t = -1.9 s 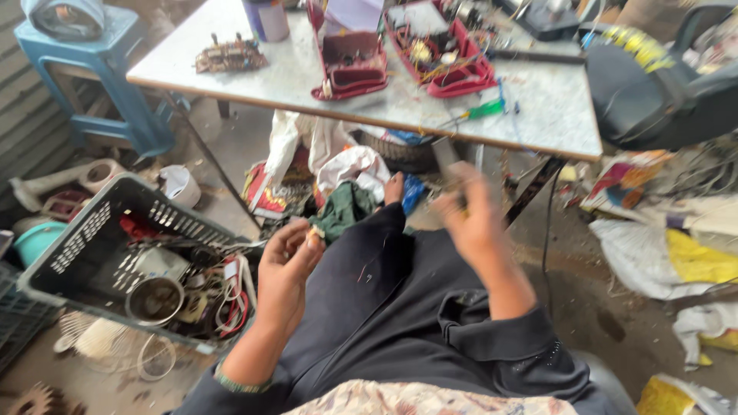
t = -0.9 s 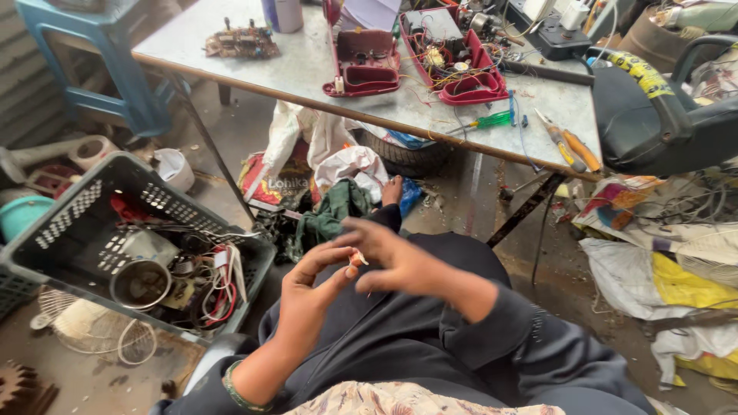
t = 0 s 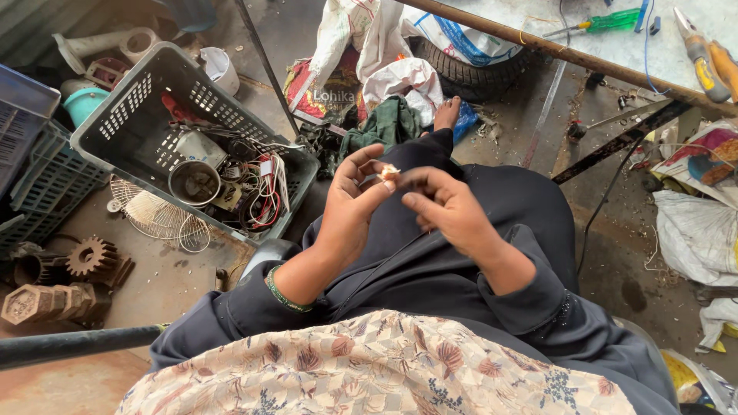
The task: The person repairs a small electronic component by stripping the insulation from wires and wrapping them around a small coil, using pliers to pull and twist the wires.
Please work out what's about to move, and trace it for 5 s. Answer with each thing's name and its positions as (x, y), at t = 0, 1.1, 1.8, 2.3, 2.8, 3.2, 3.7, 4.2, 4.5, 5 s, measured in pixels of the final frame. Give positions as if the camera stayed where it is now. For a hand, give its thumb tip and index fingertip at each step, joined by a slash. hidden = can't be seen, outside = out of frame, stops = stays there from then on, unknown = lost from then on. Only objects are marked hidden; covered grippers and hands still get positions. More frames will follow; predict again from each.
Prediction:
small white coil bobbin: (387, 174) (411, 185) (415, 189) (426, 204) (425, 224) (405, 205) (386, 199) hidden hidden hidden
thin copper wire: hidden hidden (425, 198) (441, 197) (434, 201) (429, 203) (422, 212) (464, 217) (492, 220) (566, 277)
left hand: (390, 184)/(380, 150) (407, 203)/(413, 184) (409, 201)/(414, 180) (419, 214)/(420, 200) (421, 234)/(430, 215) (408, 213)/(413, 194) (387, 192)/(387, 173) (431, 263)/(443, 236) (433, 257)/(429, 266) (425, 244)/(426, 254)
right hand: (410, 199)/(401, 177) (473, 209)/(457, 195) (434, 205)/(428, 195) (458, 197)/(458, 189) (434, 214)/(432, 204) (452, 204)/(450, 196) (451, 217)/(447, 212) (442, 226)/(434, 225) (564, 188)/(549, 183) outside

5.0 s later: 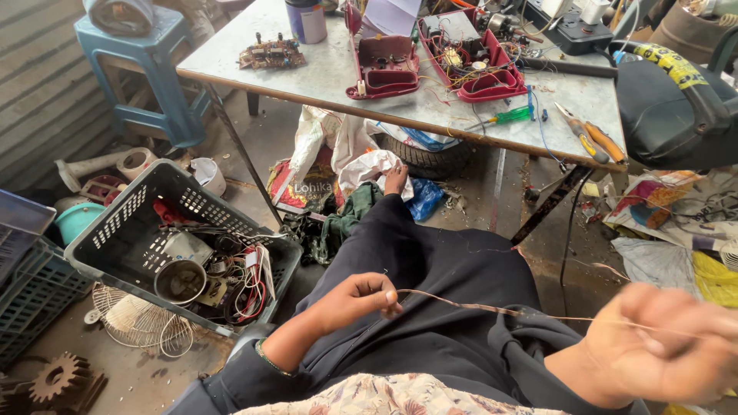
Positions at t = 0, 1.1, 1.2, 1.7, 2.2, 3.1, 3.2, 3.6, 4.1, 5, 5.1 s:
thin copper wire: (507, 311) (459, 282) (444, 282) (434, 259) (451, 264) (437, 313) (435, 318) (442, 307) (438, 296) (445, 295) (456, 296)
left hand: (392, 299)/(395, 308) (416, 308)/(421, 301) (415, 298)/(417, 296) (415, 294)/(420, 292) (407, 300)/(410, 297) (415, 319)/(412, 325) (412, 315)/(411, 319) (418, 320)/(417, 319) (405, 313)/(404, 308) stops
right hand: (734, 323)/(685, 355) (560, 258)/(521, 258) (538, 269)/(502, 266) (469, 288)/(466, 243) (543, 246)/(512, 241) (456, 320)/(439, 281) (458, 335)/(442, 316) (502, 272)/(474, 282) (464, 300)/(470, 286) (505, 249)/(476, 260) (515, 241)/(484, 246)

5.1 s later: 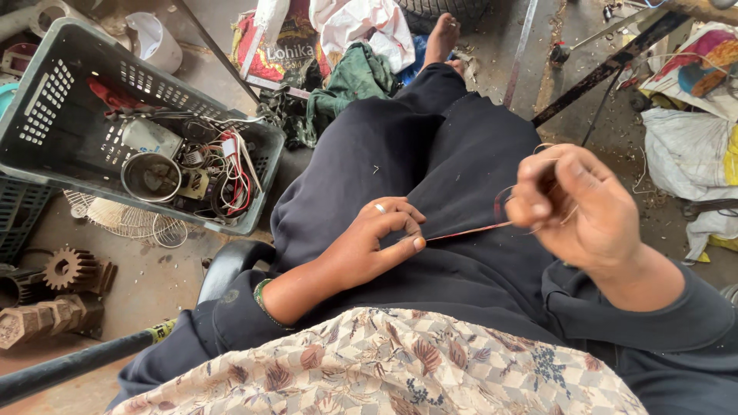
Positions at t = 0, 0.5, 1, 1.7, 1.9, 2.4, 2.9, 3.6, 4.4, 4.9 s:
small white coil bobbin: hidden hidden hidden hidden hidden (457, 256) (475, 249) (460, 251) (443, 253) (434, 256)
thin copper wire: (479, 228) (439, 242) (494, 231) (493, 229) (493, 228) (496, 217) hidden hidden (470, 229) (497, 226)
left hand: (417, 247)/(415, 242) (418, 260)/(421, 252) (451, 249)/(453, 250) (464, 265)/(464, 240) (453, 258)/(454, 253) (449, 242)/(451, 239) (461, 270)/(471, 249) (448, 232)/(451, 229) (446, 252)/(445, 244) (451, 252)/(439, 257)
right hand: (572, 159)/(527, 167) (453, 253)/(466, 250) (504, 216)/(500, 236) (482, 233)/(466, 236) (520, 195)/(502, 193) (517, 208)/(517, 222) (484, 229)/(478, 244) (472, 237)/(477, 234) (475, 235)/(484, 204) (582, 171)/(562, 193)

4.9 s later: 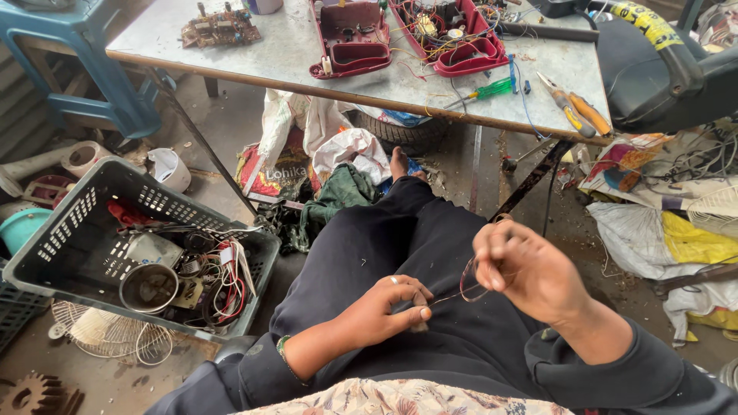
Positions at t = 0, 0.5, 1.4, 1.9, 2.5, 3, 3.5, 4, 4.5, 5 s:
small white coil bobbin: (417, 322) (414, 304) (412, 297) (412, 293) (421, 299) (429, 304) (408, 281) (402, 274) (417, 286) (433, 300)
thin copper wire: (466, 288) (450, 296) (461, 284) (440, 276) (447, 289) (447, 283) (447, 276) (441, 273) (443, 279) (450, 287)
left hand: (432, 316)/(422, 323) (425, 319)/(421, 313) (419, 317)/(423, 314) (404, 281)/(419, 278) (431, 329)/(437, 297) (435, 321)/(435, 308) (411, 284)/(425, 270) (420, 286)/(422, 273) (415, 321)/(425, 296) (431, 333)/(422, 318)
right hand: (519, 237)/(509, 255) (470, 302)/(488, 305) (488, 252)/(486, 270) (451, 284)/(458, 273) (443, 307)/(453, 303) (442, 298)/(447, 300) (476, 252)/(476, 266) (476, 257)/(472, 268) (445, 293)/(446, 302) (449, 292)/(450, 300)

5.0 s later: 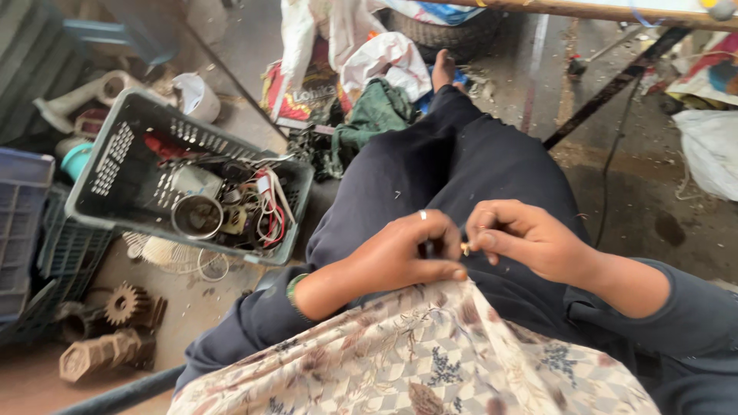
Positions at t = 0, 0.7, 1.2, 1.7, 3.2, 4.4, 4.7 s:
small white coil bobbin: (465, 247) (425, 243) (425, 249) hidden (496, 203) (438, 240) (431, 227)
thin copper wire: (484, 233) (496, 248) (482, 199) (492, 219) hidden hidden (453, 251)
left hand: (461, 282)/(452, 266) (440, 247)/(450, 247) (455, 260)/(454, 254) (452, 246)/(458, 260) (464, 270)/(469, 212) (456, 257)/(458, 250) (449, 238)/(443, 234)
right hand: (483, 238)/(484, 246) (559, 244)/(553, 257) (564, 177)/(546, 192) (553, 171)/(536, 189) (482, 242)/(473, 250) (467, 261)/(465, 218) (479, 239)/(463, 254)

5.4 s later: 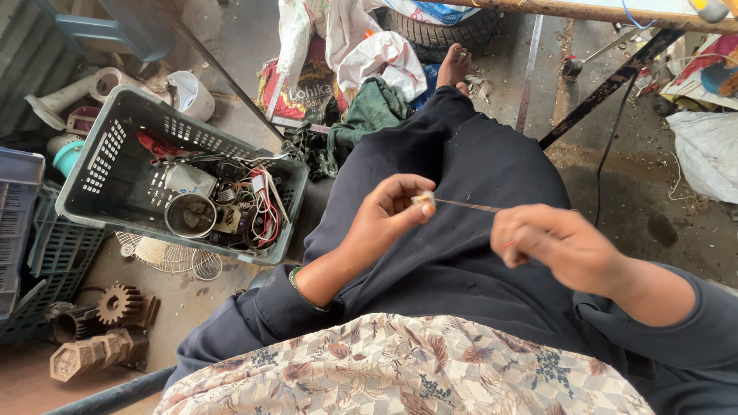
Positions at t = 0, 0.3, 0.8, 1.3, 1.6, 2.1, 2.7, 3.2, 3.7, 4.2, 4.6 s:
small white coil bobbin: (423, 202) (433, 216) (436, 229) (446, 249) (452, 261) (490, 257) hidden hidden (429, 223) (417, 202) (409, 222)
thin copper wire: (467, 205) (471, 199) (465, 232) (476, 230) (500, 236) (523, 230) (553, 223) (470, 210) (469, 222) (466, 188) (466, 211)
left hand: (425, 204)/(427, 187) (442, 223)/(455, 205) (453, 243)/(443, 236) (463, 272)/(472, 239) (452, 246)/(453, 246) (473, 282)/(472, 284) (450, 244)/(451, 248) (451, 243)/(455, 248) (437, 227)/(448, 223) (417, 203)/(422, 189) (432, 228)/(439, 208)
right hand: (511, 243)/(512, 265) (511, 211)/(491, 195) (479, 239)/(485, 224) (472, 255)/(481, 238) (536, 226)/(561, 223) (490, 252)/(501, 240) (583, 226)/(615, 172) (450, 252)/(441, 229) (497, 230)/(485, 231) (504, 205)/(499, 193) (490, 211)/(492, 203)

